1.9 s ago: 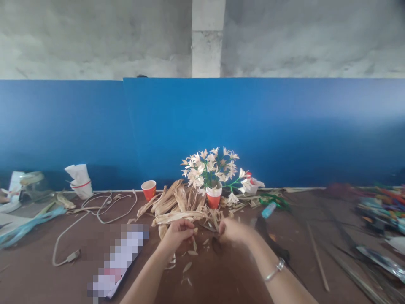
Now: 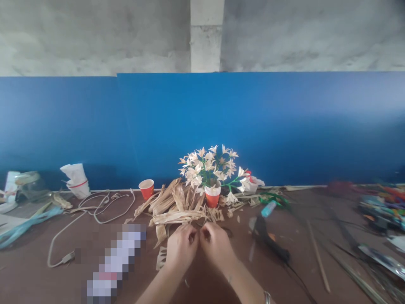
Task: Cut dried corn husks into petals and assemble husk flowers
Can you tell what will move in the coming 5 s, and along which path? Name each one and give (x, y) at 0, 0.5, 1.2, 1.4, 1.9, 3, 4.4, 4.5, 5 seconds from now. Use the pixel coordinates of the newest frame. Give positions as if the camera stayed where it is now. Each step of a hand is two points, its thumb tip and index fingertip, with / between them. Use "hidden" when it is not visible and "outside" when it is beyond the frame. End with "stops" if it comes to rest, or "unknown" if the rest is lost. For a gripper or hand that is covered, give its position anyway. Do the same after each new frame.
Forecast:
right hand: (205, 233)/(203, 237) (211, 240)/(207, 241) (209, 234)/(206, 235) (207, 234)/(202, 232) (206, 233)/(203, 235) (205, 230)/(201, 227) (204, 234)/(197, 231) (203, 234)/(197, 234) (203, 234)/(201, 237)

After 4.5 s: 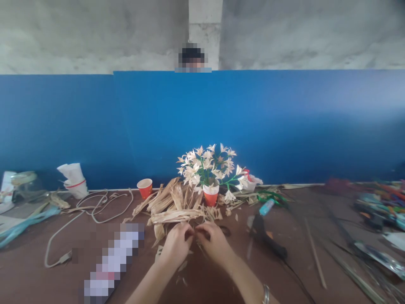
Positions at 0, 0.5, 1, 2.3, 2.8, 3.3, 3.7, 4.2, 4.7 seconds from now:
left hand: (189, 236)/(194, 236) (191, 235)/(195, 237) (188, 228)/(191, 233) (183, 244)/(187, 246) (190, 237)/(193, 240) (188, 231)/(191, 236) (192, 232)/(192, 238) (180, 218)/(179, 230) (180, 218)/(180, 230)
right hand: (201, 233)/(196, 233) (201, 233)/(199, 236) (207, 228)/(203, 226) (200, 238)/(194, 238) (200, 236)/(199, 240) (205, 230)/(202, 228) (200, 230)/(198, 235) (202, 240)/(198, 239) (184, 262)/(186, 262)

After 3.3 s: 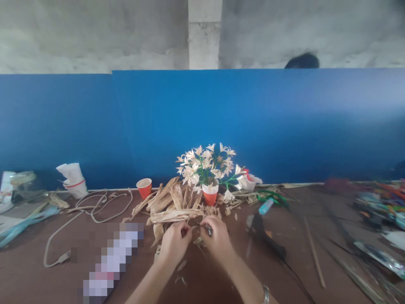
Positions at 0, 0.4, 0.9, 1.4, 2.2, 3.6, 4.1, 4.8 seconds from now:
left hand: (188, 231)/(190, 235) (191, 231)/(191, 237) (179, 218)/(179, 229) (180, 217)/(179, 229) (193, 225)/(192, 233) (192, 230)/(193, 235) (190, 227)/(193, 227) (190, 238)/(196, 238)
right hand: (204, 229)/(201, 227) (199, 229)/(198, 234) (201, 239)/(198, 238) (183, 261)/(186, 261) (203, 230)/(197, 223) (200, 229)/(199, 235) (204, 226)/(201, 230) (245, 203)/(240, 206)

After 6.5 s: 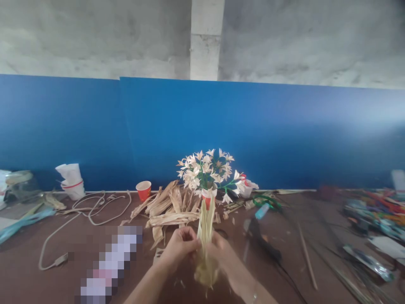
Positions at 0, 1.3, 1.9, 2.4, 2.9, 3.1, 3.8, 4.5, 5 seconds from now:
large pale yellow-green corn husk: (206, 239) (207, 237) (212, 238) (285, 229) (222, 203) stops
thin corn husk strip: hidden hidden (194, 228) (157, 206) (184, 211) (188, 215) (199, 221) (197, 222) hidden
left hand: (203, 240)/(194, 242) (199, 242)/(194, 244) (189, 230)/(185, 235) (162, 213)/(157, 216) (182, 220)/(178, 225) (187, 223)/(184, 229) (195, 229)/(192, 235) (195, 229)/(192, 236) unknown
right hand: (203, 240)/(198, 236) (199, 238)/(198, 241) (209, 235)/(205, 240) (278, 214)/(276, 220) unknown

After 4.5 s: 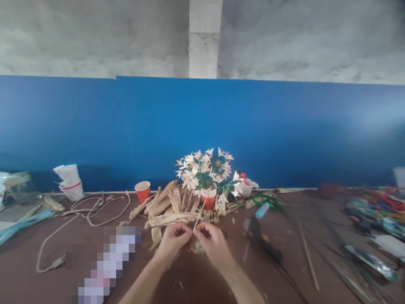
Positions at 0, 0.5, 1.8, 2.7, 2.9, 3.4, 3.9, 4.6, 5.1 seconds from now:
thin corn husk strip: (197, 222) hidden (216, 217) (208, 221) (203, 222) (201, 223) (196, 229) (194, 233) (194, 233)
right hand: (196, 230)/(196, 237) (219, 225)/(223, 233) (205, 224)/(204, 231) (202, 224)/(198, 226) (199, 227)/(196, 228) (198, 230)/(197, 235) (201, 233)/(199, 237) (201, 238)/(198, 242) (199, 242)/(202, 244)

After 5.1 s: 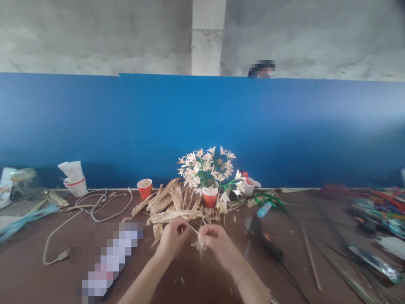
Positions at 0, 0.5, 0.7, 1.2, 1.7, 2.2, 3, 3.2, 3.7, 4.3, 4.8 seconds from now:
thin corn husk strip: (195, 231) (215, 226) (205, 227) (196, 227) (195, 232) (199, 229) (196, 230) (194, 233) (196, 234) (196, 226) (193, 225)
left hand: (185, 228)/(187, 233) (166, 212)/(166, 221) (191, 222)/(192, 226) (192, 221)/(192, 227) (198, 241)/(201, 248) (193, 228)/(200, 224) (194, 227)/(193, 237) (193, 230)/(192, 238) (197, 235)/(192, 233) (188, 220)/(185, 228) (195, 226)/(191, 232)
right hand: (200, 239)/(203, 241) (220, 220)/(221, 226) (205, 231)/(208, 233) (197, 230)/(197, 236) (199, 235)/(196, 237) (200, 237)/(204, 240) (197, 236)/(197, 233) (196, 237)/(193, 238) (199, 235)/(199, 237) (202, 227)/(203, 234) (199, 234)/(193, 225)

